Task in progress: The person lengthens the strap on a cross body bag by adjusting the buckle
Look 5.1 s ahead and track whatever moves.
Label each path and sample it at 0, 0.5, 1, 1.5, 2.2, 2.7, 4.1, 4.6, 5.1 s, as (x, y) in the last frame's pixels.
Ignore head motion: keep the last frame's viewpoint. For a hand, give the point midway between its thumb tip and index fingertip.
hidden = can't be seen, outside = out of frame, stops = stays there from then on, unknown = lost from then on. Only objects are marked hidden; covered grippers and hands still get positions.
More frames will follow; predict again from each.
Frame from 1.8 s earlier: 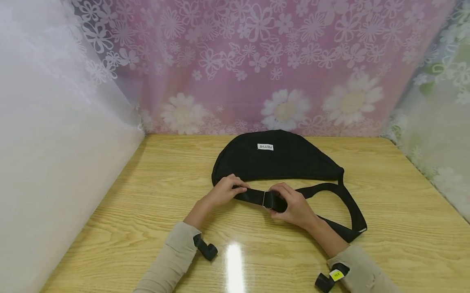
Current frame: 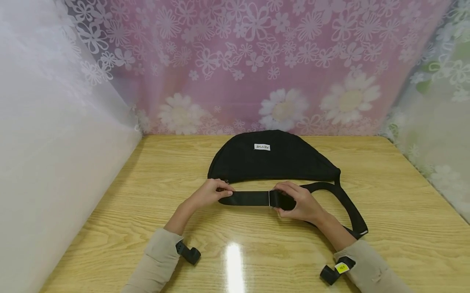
left hand: (238, 192) (237, 193) (233, 189) (234, 189) (277, 194) (275, 193) (275, 195) (273, 192) (276, 195)
right hand: (279, 198) (279, 198) (282, 196) (281, 196) (279, 194) (280, 191) (283, 192) stops

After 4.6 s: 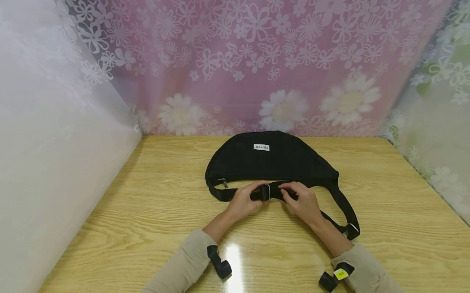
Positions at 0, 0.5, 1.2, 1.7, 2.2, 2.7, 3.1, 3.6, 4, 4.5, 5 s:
left hand: (273, 192) (275, 196) (275, 197) (271, 197) (271, 197) (270, 194) (265, 193) (265, 193) (259, 191) (250, 188) (247, 187)
right hand: (285, 190) (284, 191) (278, 196) (275, 197) (276, 198) stops

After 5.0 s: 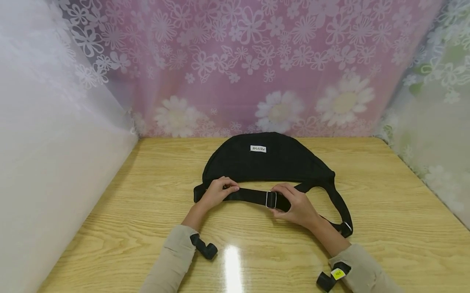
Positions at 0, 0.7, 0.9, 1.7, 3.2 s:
left hand: (244, 188) (245, 192) (245, 195) (243, 217) (238, 286)
right hand: (276, 199) (275, 201) (274, 203) (267, 230) (312, 216)

